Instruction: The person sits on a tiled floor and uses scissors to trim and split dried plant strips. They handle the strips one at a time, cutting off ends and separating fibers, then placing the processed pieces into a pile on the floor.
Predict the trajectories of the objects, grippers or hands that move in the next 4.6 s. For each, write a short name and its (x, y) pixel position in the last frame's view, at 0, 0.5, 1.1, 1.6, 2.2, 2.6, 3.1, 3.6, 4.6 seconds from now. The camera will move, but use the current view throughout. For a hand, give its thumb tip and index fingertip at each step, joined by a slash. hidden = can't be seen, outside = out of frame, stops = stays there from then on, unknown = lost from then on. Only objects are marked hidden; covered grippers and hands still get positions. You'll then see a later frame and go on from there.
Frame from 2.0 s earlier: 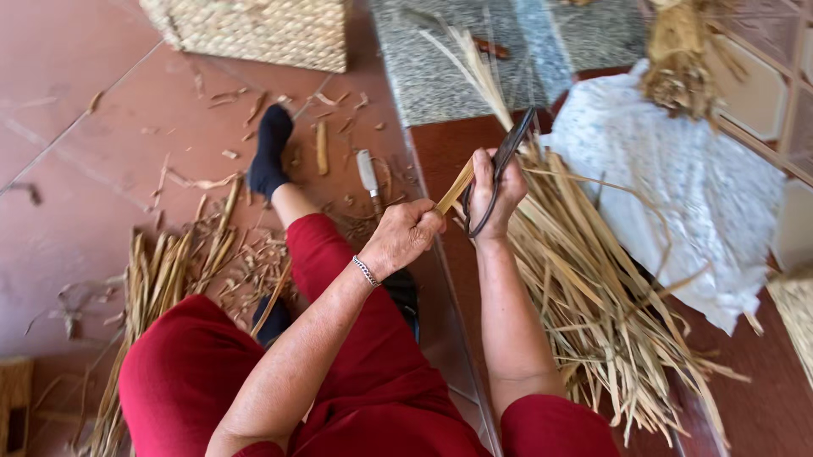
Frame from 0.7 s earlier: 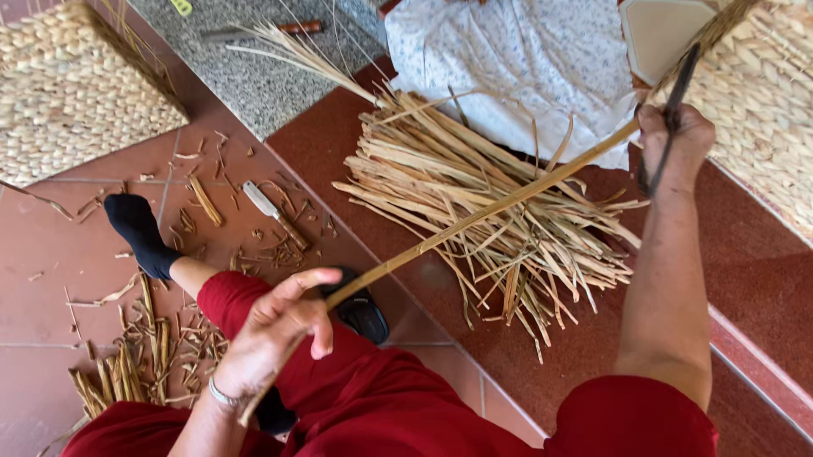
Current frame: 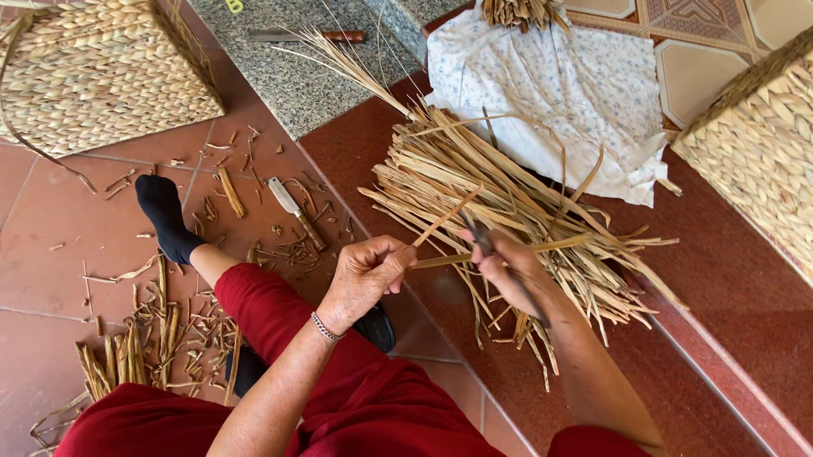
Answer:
black metal scissors: (495, 258) (500, 268) (562, 278) (477, 298) (459, 301) (456, 297) (452, 304) (445, 295) (614, 262)
dried plant strip: (457, 259) (457, 260) (460, 291) (437, 311) (419, 307) (416, 309) (413, 315) (406, 308) (453, 206)
left hand: (407, 252)/(413, 263) (395, 259)/(405, 273) (366, 346)/(367, 342) (467, 250)/(461, 246) (440, 265)/(440, 262) (436, 263)/(435, 264) (435, 270)/(436, 271) (428, 273)/(430, 277) (328, 197)/(328, 176)
right hand: (487, 248)/(471, 244) (495, 258)/(476, 261) (548, 262)/(552, 261) (447, 296)/(449, 286) (450, 285)/(446, 280) (452, 294)/(444, 294) (443, 295)/(444, 297) (447, 292)/(429, 293) (588, 239)/(593, 238)

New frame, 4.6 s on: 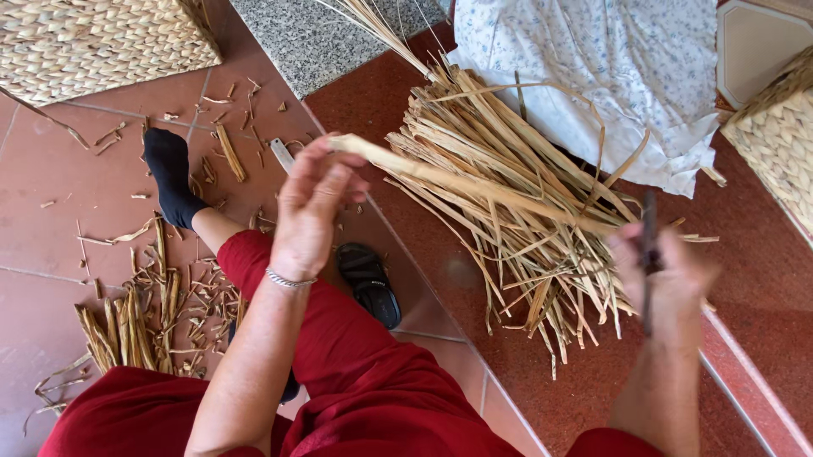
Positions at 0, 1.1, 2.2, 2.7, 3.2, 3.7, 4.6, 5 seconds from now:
black metal scissors: (649, 258) (589, 219) (319, 197) (370, 215) (354, 228) (363, 227) (380, 243) (376, 275)
dried plant strip: hidden hidden (168, 297) (309, 266) (306, 258) (321, 253) (335, 239) (351, 244)
left hand: (338, 173)/(337, 150) (173, 356)/(172, 351) (204, 243)/(218, 235) (313, 264)/(317, 265) (317, 256)/(316, 248) (321, 260)/(327, 252) (331, 245)/(337, 238) (347, 248)/(352, 249)
right hand: (622, 230)/(627, 229) (567, 201)/(565, 201) (297, 203)/(288, 188) (339, 227)/(343, 206) (318, 243)/(322, 227) (329, 240)/(330, 215) (363, 248)/(353, 225) (361, 272)/(363, 262)

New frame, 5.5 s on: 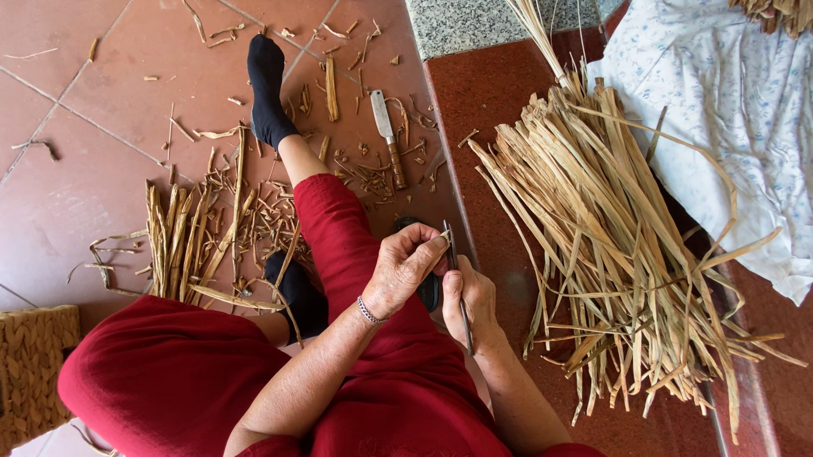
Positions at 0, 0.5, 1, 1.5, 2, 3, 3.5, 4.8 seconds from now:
black metal scissors: (457, 279) (454, 285) (452, 274) (478, 248) (527, 150) (658, 43) (458, 261) (451, 219)
dried plant strip: (441, 239) (437, 236) (435, 240) (450, 232) (424, 252) (385, 171) (363, 206) (431, 225)
left hand: (440, 241)/(444, 246) (433, 238)/(435, 244) (434, 246)/(437, 253) (439, 240)/(445, 219) (443, 222)/(446, 247) (325, 248)/(335, 219) (345, 222)/(354, 229) (427, 316)/(432, 281)
right hand: (450, 272)/(442, 270) (449, 278)/(438, 272) (452, 265)/(443, 268) (452, 239)/(451, 239) (500, 140)/(502, 155) (638, 20)/outside (432, 270)/(432, 232) (424, 230)/(429, 212)

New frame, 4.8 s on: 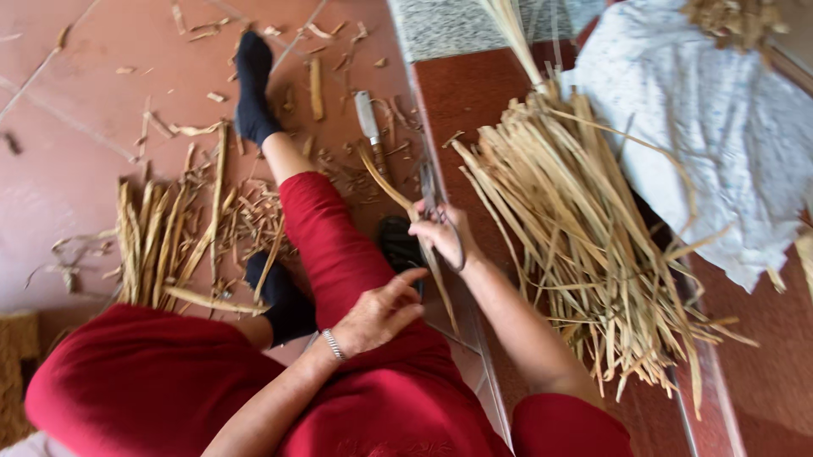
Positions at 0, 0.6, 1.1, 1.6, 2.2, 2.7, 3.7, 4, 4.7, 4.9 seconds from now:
black metal scissors: (436, 216) (708, 272) (579, 221) (305, 224) (312, 232) (318, 199) (354, 208) (347, 235) (323, 233) (311, 218)
dried plant strip: (218, 201) (218, 201) (218, 201) (218, 201) (214, 187) (238, 195) (277, 243) (276, 229) (260, 235) (253, 231)
left hand: (415, 309)/(419, 275) (302, 254)/(307, 246) (277, 253)/(281, 252) (251, 255)/(251, 252) (250, 207)/(231, 185) (255, 218)/(253, 205) (287, 250)/(290, 246) (309, 212)/(312, 204) (282, 228)/(287, 223) (281, 234)/(271, 209)
right hand: (410, 227)/(414, 209) (694, 269)/(707, 272) (557, 217)/(565, 205) (294, 222)/(287, 227) (295, 240)/(294, 237) (309, 185)/(297, 191) (336, 198)/(336, 200) (331, 233)/(327, 213) (303, 231)/(310, 235) (285, 223)/(288, 217)

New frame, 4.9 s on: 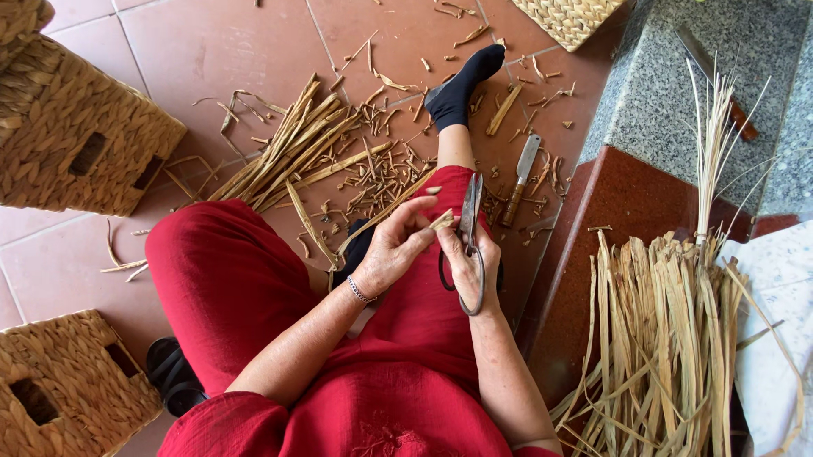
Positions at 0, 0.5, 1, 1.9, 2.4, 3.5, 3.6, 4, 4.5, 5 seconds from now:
black metal scissors: (466, 239) (524, 205) (687, 197) (433, 294) (430, 300) (621, 361) (663, 398) (720, 427) (475, 251) (443, 228)
dried plant strip: (434, 226) (473, 223) (527, 242) (439, 218) (454, 210) (653, 290) (690, 335) hidden hidden hidden
dried plant strip: (387, 209) (387, 209) (387, 209) (387, 209) (387, 209) (387, 209) (387, 209) (394, 201) (405, 188) (425, 214)
left hand: (432, 233)/(436, 207) (469, 228)/(467, 249) (439, 278)/(433, 298) (390, 252)/(385, 236) (376, 238)/(372, 233) (391, 233)/(387, 225) (375, 236)/(370, 227) (376, 224)/(382, 222) (377, 235)/(388, 225) (389, 224)/(396, 214)
right hand: (445, 229)/(445, 223) (507, 195)/(502, 204) (677, 178)/(673, 183) (438, 277)/(405, 285) (431, 281)/(409, 297) (613, 346)/(609, 350) (671, 400)/(662, 401) (707, 414)/(726, 423) (473, 239)/(458, 233) (418, 223)/(419, 209)

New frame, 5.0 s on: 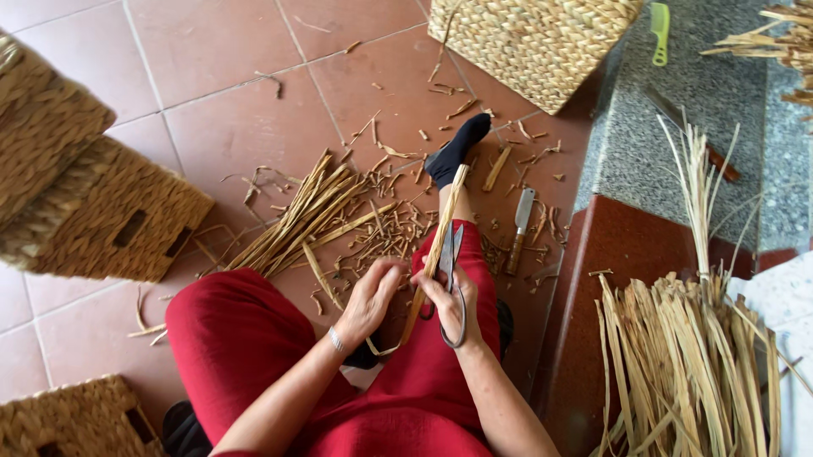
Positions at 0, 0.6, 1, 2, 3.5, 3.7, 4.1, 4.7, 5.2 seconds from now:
black metal scissors: (448, 279) (449, 290) (456, 294) (463, 273) (677, 209) (675, 203) (540, 268) (507, 287) (515, 278)
dried plant strip: (429, 267) (400, 301) (383, 318) (386, 323) (525, 268) (520, 264) (407, 281) (449, 250) (455, 253)
left hand: (397, 278)/(404, 269) (421, 240)/(427, 235) (428, 252)/(432, 249) (420, 258)/(427, 257) (389, 335)/(388, 355) (383, 328)/(394, 332) (402, 276)/(418, 268) (413, 282)/(413, 282) (408, 289)/(408, 285)
right hand: (424, 276)/(425, 263) (439, 286)/(431, 261) (442, 281)/(439, 254) (452, 261)/(439, 265) (675, 188)/(666, 192) (673, 181)/(669, 186) (516, 254)/(527, 242) (489, 282)/(482, 256) (514, 265)/(490, 268)

